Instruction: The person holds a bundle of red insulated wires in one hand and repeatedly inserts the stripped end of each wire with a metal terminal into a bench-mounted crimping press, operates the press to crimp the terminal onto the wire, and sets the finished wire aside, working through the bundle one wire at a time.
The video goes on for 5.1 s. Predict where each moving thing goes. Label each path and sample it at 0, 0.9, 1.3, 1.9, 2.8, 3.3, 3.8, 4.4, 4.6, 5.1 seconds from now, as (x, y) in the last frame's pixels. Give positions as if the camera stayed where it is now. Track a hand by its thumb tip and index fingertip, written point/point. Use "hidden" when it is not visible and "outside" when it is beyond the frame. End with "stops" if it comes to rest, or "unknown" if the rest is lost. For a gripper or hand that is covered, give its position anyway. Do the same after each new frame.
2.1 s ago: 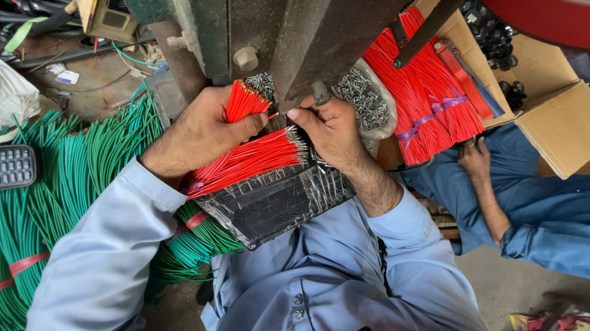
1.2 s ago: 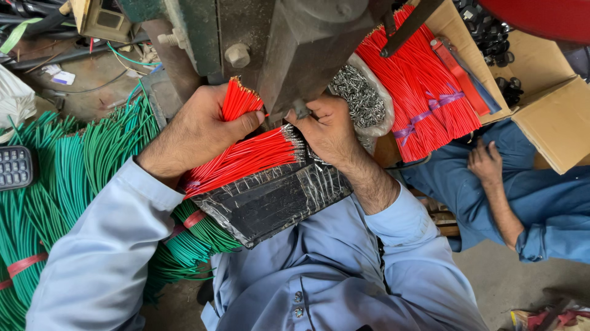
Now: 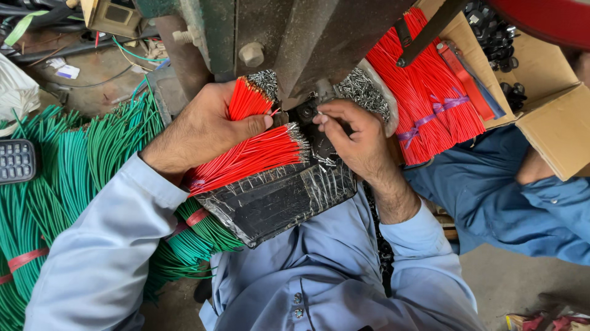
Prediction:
right hand: (326, 120)/(321, 110) (292, 112)/(291, 111) (325, 143)/(319, 136) (317, 109)/(314, 105) (293, 117)/(289, 112) (314, 154)/(316, 148) (305, 114)/(299, 109) (295, 113)/(297, 112) (292, 112)/(292, 111) (331, 144)/(328, 135)

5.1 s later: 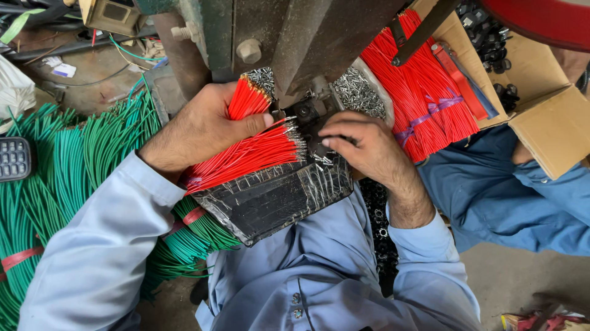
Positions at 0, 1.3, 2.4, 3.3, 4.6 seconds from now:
right hand: (328, 143)/(324, 134) (289, 112)/(287, 110) (297, 110)/(298, 106) (310, 139)/(311, 132) (295, 113)/(295, 111)

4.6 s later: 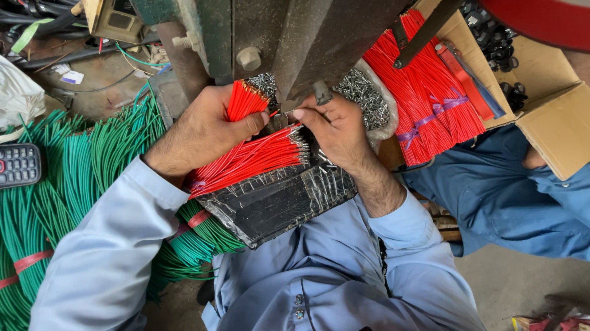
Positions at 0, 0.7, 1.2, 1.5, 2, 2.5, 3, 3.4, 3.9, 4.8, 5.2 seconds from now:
right hand: (299, 115)/(298, 114) (291, 116)/(291, 114) (328, 156)/(322, 145) (327, 140)/(323, 131) (301, 113)/(301, 107) (293, 115)/(295, 115) (295, 119)/(291, 113) (345, 160)/(338, 146) (332, 136)/(326, 123) (292, 116)/(294, 118) (291, 121)/(289, 114)

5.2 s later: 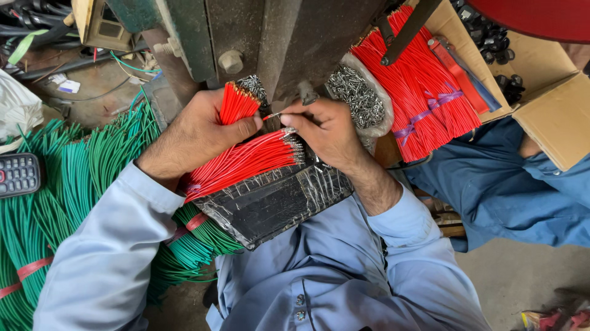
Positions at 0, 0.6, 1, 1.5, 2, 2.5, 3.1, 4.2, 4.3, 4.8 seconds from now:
right hand: (287, 121)/(285, 114) (318, 151)/(318, 140) (314, 127)/(309, 119) (291, 114)/(292, 113) (286, 116)/(285, 116) (285, 117)/(284, 113) (328, 141)/(324, 133) (329, 144)/(331, 138) (334, 138)/(332, 131) (295, 115)/(293, 111)

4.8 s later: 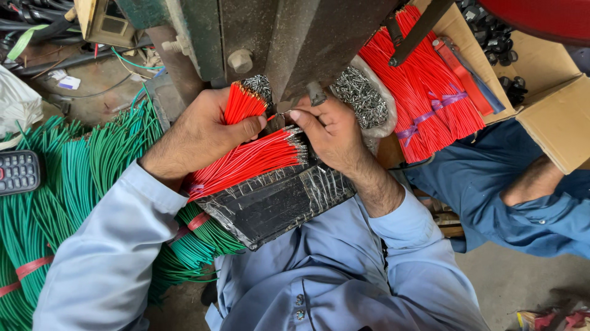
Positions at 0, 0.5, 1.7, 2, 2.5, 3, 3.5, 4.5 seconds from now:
right hand: (297, 114)/(296, 110) (288, 114)/(289, 115) (297, 114)/(298, 106) (289, 114)/(292, 117) (288, 114)/(289, 113) (289, 113)/(291, 116) (311, 126)/(306, 122) (331, 148)/(328, 144)

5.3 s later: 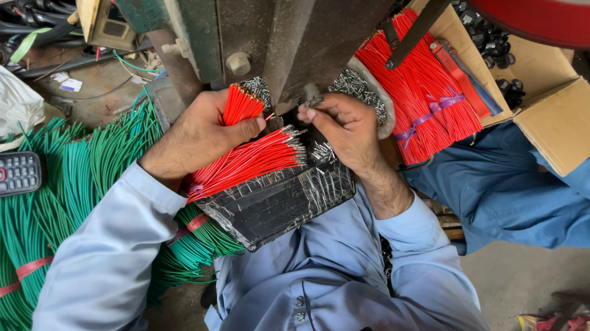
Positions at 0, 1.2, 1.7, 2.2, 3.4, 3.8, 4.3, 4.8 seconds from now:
right hand: (313, 113)/(308, 108) (292, 116)/(293, 120) (294, 125)/(288, 117) (323, 146)/(319, 137) (288, 116)/(292, 120) (286, 116)/(291, 119) (335, 141)/(329, 132) (330, 142)/(327, 132)

